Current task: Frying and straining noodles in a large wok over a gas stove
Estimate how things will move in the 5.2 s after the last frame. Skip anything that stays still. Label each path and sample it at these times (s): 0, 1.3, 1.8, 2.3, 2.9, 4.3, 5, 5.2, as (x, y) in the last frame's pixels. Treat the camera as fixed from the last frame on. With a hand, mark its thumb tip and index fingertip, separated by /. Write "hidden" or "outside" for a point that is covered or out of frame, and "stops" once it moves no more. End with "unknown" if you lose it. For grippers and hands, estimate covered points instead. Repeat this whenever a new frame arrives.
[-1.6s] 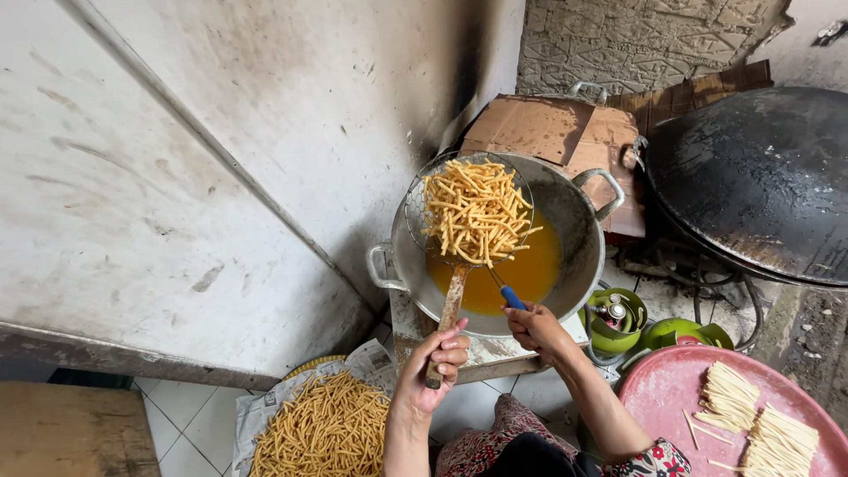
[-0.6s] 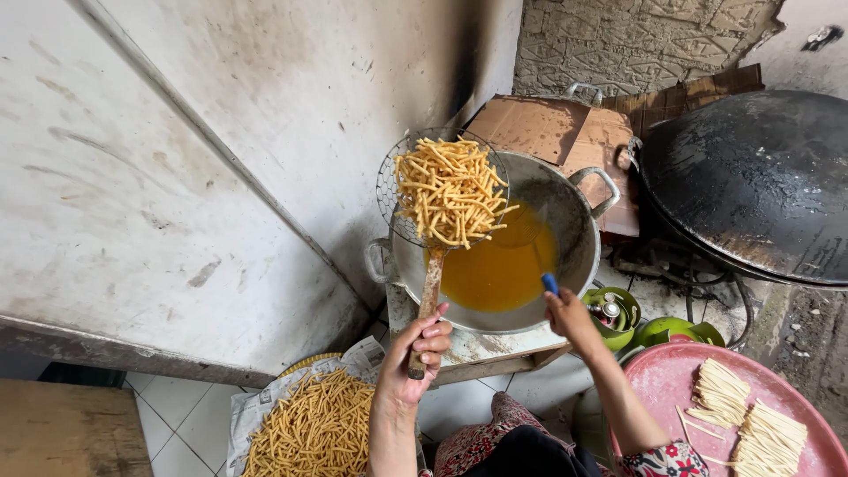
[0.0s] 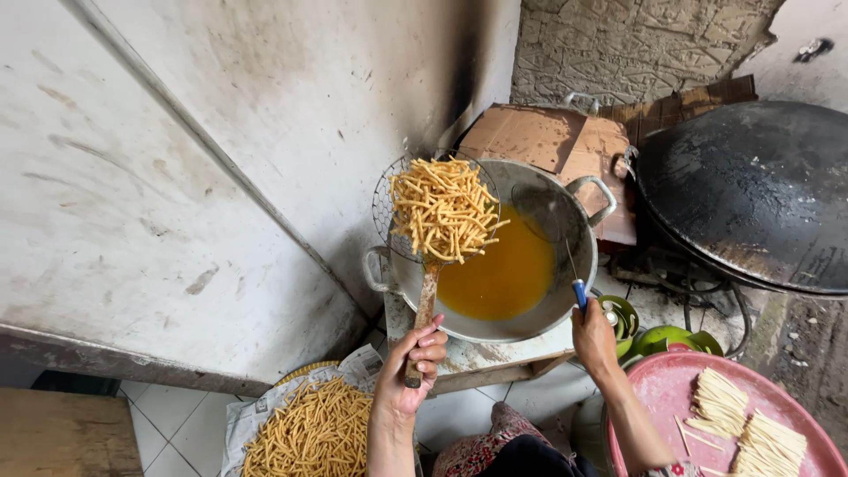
wire strainer with wooden handle: (432, 269) (446, 257) (453, 273) (457, 277) (459, 274) (453, 287) (451, 273) (451, 273)
wire skimmer with blue handle: (563, 241) (475, 258) (480, 274) (485, 280) (488, 278) (485, 283) (488, 270) (486, 272)
batch of fried noodle sticks: (445, 208) (461, 194) (468, 216) (471, 221) (472, 216) (466, 224) (469, 210) (467, 212)
left hand: (422, 330)/(439, 317) (432, 329)/(448, 315) (437, 330)/(457, 322) (442, 335)/(461, 326) (446, 335)/(463, 327) (440, 347)/(458, 336) (437, 338)/(456, 326) (437, 338)/(456, 327)
right hand: (577, 312)/(585, 304) (497, 300)/(491, 302) (498, 311)/(493, 315) (504, 317)/(500, 319) (507, 315)/(503, 318) (506, 321)/(503, 326) (509, 314)/(505, 318) (509, 315)/(504, 317)

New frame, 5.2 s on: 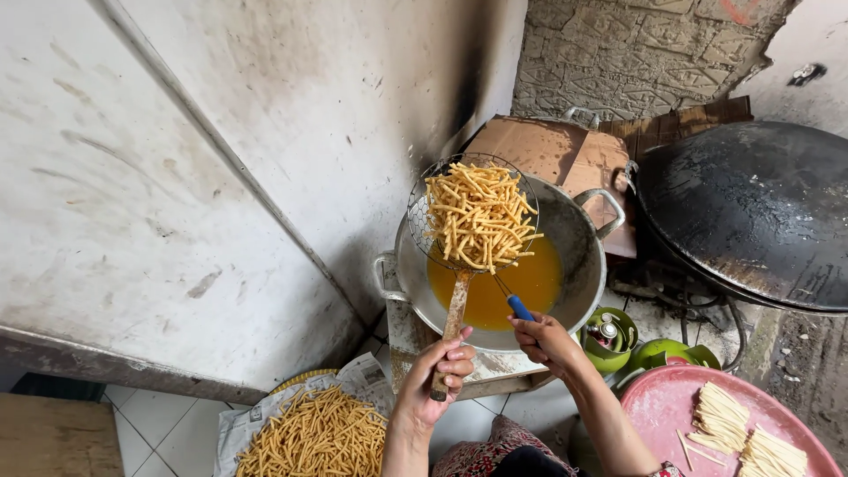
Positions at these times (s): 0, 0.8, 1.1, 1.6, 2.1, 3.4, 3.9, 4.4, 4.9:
wire strainer with wooden handle: (464, 276) (461, 270) (453, 267) (445, 285) (445, 292) (454, 273) (455, 278) (462, 270) (470, 280)
wire skimmer with blue handle: (496, 277) (496, 273) (534, 263) (549, 266) (576, 226) (494, 278) (486, 281) (494, 273) (498, 283)
batch of fried noodle sticks: (480, 216) (480, 205) (471, 201) (464, 222) (458, 235) (471, 209) (471, 220) (480, 209) (488, 222)
left hand: (450, 341)/(467, 330) (446, 339)/(464, 327) (440, 342)/(457, 327) (435, 349)/(452, 336) (437, 350)/(452, 340) (440, 336)/(457, 325) (443, 340)/(459, 329) (448, 331)/(465, 324) (454, 342)/(472, 332)
right hand: (518, 320)/(512, 322) (518, 317)/(510, 321) (548, 318)/(545, 326) (573, 318)/(560, 319) (582, 284)/(578, 278) (519, 317)/(506, 320) (508, 317)/(498, 319) (513, 312)/(505, 315) (517, 326)/(511, 327)

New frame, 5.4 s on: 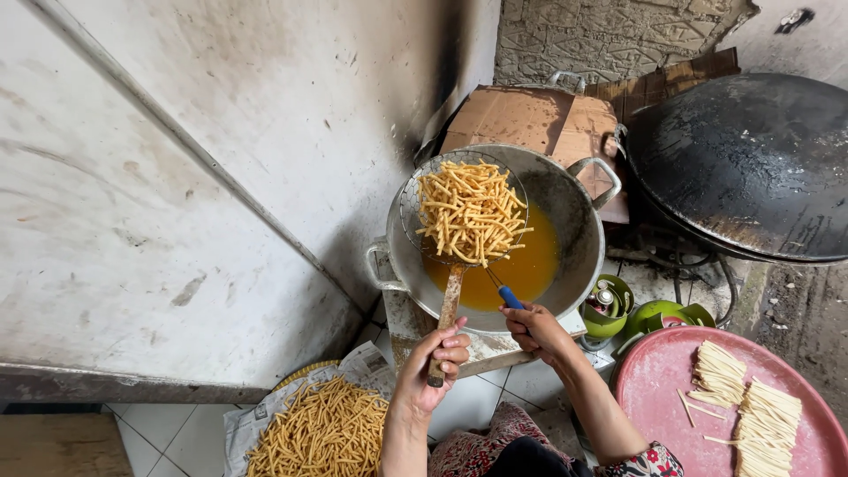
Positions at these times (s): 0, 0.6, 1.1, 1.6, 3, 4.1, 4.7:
wire strainer with wooden handle: (457, 269) (454, 269) (456, 263) (456, 270) (461, 270) (490, 333) (485, 330)
wire skimmer with blue handle: (488, 269) (486, 268) (486, 262) (486, 270) (497, 265) (522, 317) (519, 304)
batch of fried noodle sticks: (472, 211) (470, 207) (471, 202) (473, 212) (480, 203) (507, 264) (501, 249)
left hand: (444, 329)/(462, 319) (441, 331)/(460, 320) (442, 328)/(460, 317) (442, 331)/(458, 321) (453, 331)/(469, 321) (472, 347)/(474, 347) (469, 336)/(459, 341)
right hand: (509, 309)/(503, 311) (507, 310)/(502, 310) (507, 306)/(501, 307) (507, 311)/(501, 313) (519, 306)/(519, 313) (538, 338)/(547, 343) (531, 321)/(544, 325)

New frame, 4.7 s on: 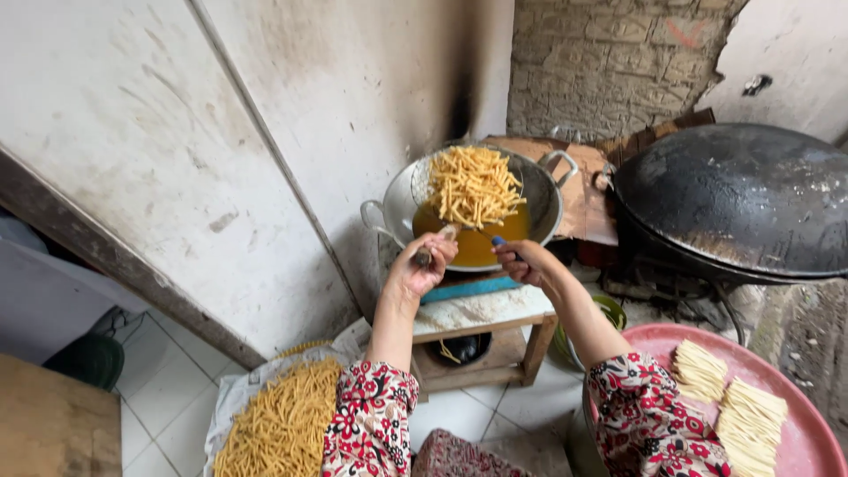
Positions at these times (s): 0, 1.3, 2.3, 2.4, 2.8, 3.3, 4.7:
wire strainer with wooden handle: (453, 229) (294, 305) (221, 419) (219, 413) (227, 399) (221, 398) (261, 384)
wire skimmer with blue handle: (486, 232) (341, 292) (355, 384) (354, 381) (349, 372) (332, 367) (256, 363)
batch of fried noodle sticks: (473, 186) (313, 240) (258, 390) (260, 391) hidden hidden hidden
left hand: (440, 232)/(433, 240) (278, 368)/(296, 357) (253, 444)/(251, 453) (255, 447)/(254, 450) (257, 468)/(250, 458) outside/(234, 462) outside/(245, 459)
right hand: (496, 247)/(506, 249) (364, 317)/(367, 321) (375, 421)/(378, 430) (376, 419)/(379, 427) (365, 427)/(371, 421) (352, 416)/(359, 415) (300, 385)/(293, 366)

